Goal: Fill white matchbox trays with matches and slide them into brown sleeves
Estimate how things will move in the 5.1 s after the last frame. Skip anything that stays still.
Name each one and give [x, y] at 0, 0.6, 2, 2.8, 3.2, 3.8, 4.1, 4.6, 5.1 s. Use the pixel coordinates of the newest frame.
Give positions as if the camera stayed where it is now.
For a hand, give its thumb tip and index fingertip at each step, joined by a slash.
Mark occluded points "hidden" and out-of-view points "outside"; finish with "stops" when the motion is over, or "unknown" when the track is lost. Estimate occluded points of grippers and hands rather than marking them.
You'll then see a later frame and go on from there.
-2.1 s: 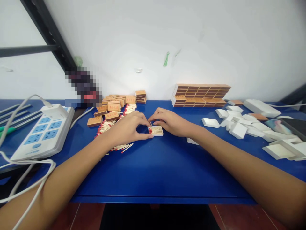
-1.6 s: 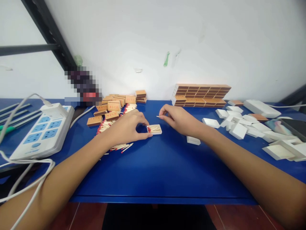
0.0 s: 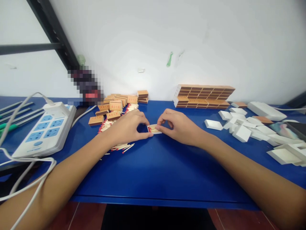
white matchbox tray: [155, 130] [150, 121] [149, 124] [150, 124] [153, 128] [148, 117] [148, 118] [149, 121] [152, 124]
red-tipped match: hidden [127, 148] [148, 132] hidden hidden hidden hidden hidden hidden
red-tipped match: hidden [127, 151] [141, 149] [144, 146] [153, 124] hidden hidden hidden hidden
red-tipped match: hidden hidden hidden hidden hidden hidden [126, 149] [152, 123] [151, 120]
left hand: [153, 134]/[150, 128] [140, 125]/[143, 122] [147, 129]/[144, 124] [147, 129]/[144, 123] [150, 132]/[148, 126] [146, 122]/[141, 117] [146, 122]/[142, 119] [147, 127]/[143, 121] [150, 129]/[146, 123]
right hand: [157, 127]/[160, 128] [133, 148]/[134, 148] [154, 131]/[155, 135] [149, 143]/[151, 146] [159, 122]/[159, 124] [129, 149]/[130, 147] [132, 147]/[136, 148] [159, 120]/[160, 122] [157, 122]/[157, 123]

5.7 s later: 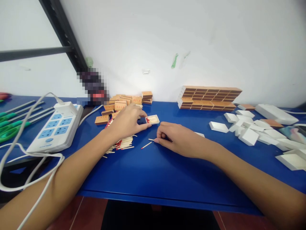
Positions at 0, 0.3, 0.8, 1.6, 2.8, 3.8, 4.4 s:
white matchbox tray: [153, 119] [153, 119] [153, 120] [153, 120] [156, 129] [156, 124] [154, 124]
red-tipped match: [152, 140] [155, 143] [159, 148] [148, 148] hidden hidden hidden
left hand: [151, 125]/[146, 121] [151, 125]/[146, 120] [151, 124]/[146, 120] [151, 124]/[147, 120] [155, 133]/[152, 127] [147, 128]/[149, 128] [148, 126]/[147, 123]
right hand: [156, 139]/[163, 142] [155, 138]/[156, 141] [161, 141]/[156, 144] [153, 145]/[152, 144] [159, 125]/[157, 126] [144, 141]/[143, 141] [131, 148]/[132, 148]

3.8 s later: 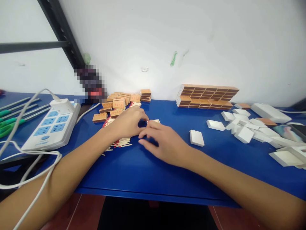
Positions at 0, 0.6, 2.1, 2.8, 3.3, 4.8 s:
small bunch of matches: hidden hidden hidden hidden [142, 135] [152, 121]
right hand: [142, 139]/[141, 138] [130, 146]/[131, 146] [133, 149]/[130, 149] [130, 155]/[131, 153] [147, 133]/[149, 135] [160, 125]/[151, 128]

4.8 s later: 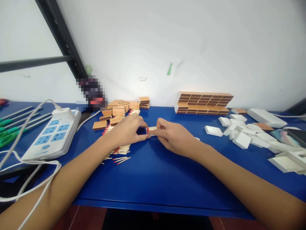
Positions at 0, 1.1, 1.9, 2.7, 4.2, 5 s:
white matchbox tray: [152, 130] [154, 133] [156, 130] [158, 126] hidden hidden
brown matchbox sleeve: [144, 98] [152, 100] [181, 129] [172, 125] [199, 104] [193, 105]
left hand: [150, 136]/[147, 132] [152, 138]/[150, 133] [154, 134]/[151, 130] [156, 131]/[154, 127] [159, 132]/[158, 127] [150, 126]/[149, 125]
right hand: [159, 133]/[150, 135] [155, 104]/[155, 102] [179, 136]/[176, 130] [170, 133]/[167, 123] [197, 107]/[198, 102] [192, 109]/[191, 110]

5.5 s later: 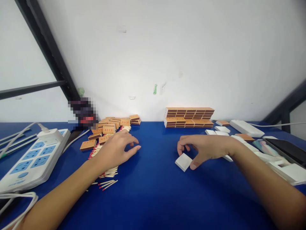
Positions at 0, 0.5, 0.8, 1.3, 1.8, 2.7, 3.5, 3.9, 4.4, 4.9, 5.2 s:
white matchbox tray: [184, 162] [148, 153] [141, 151] [139, 146] [140, 148] [141, 148] [138, 142] stops
small bunch of matches: [108, 185] [108, 185] [108, 185] [106, 188] [142, 164] [143, 160] [140, 164] [111, 183] [112, 181] [115, 181] [116, 181]
left hand: [140, 146]/[139, 145] [143, 160]/[142, 151] [139, 155]/[138, 150] [137, 150]/[135, 145] [139, 153]/[137, 146] [139, 154]/[138, 147] [137, 147]/[134, 141] stops
right hand: [192, 167]/[182, 157] [149, 160]/[149, 153] [140, 160]/[140, 157] [111, 187]/[116, 185] [147, 161]/[151, 160] [151, 155]/[153, 158] [143, 164]/[144, 165] [116, 182]/[119, 183] [119, 175]/[119, 177] [123, 175]/[125, 180] [125, 179]/[126, 181]

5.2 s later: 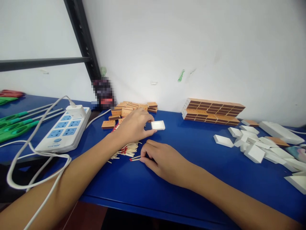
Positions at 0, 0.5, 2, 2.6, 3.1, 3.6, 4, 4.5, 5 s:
small bunch of matches: [135, 158] [147, 145] hidden hidden hidden hidden hidden hidden hidden
small bunch of matches: hidden hidden [126, 157] [147, 146] [159, 130] hidden hidden hidden hidden
pair of red-tipped matches: hidden hidden hidden [134, 161] [134, 161] [134, 162] [131, 161] [158, 128] hidden
right hand: [144, 158]/[144, 160] [154, 142]/[154, 144] [131, 158]/[134, 157] [154, 143]/[155, 146] [165, 130]/[165, 131] [146, 161]/[147, 161] [139, 160]/[137, 158] [165, 129]/[164, 131] [154, 136]/[154, 136]

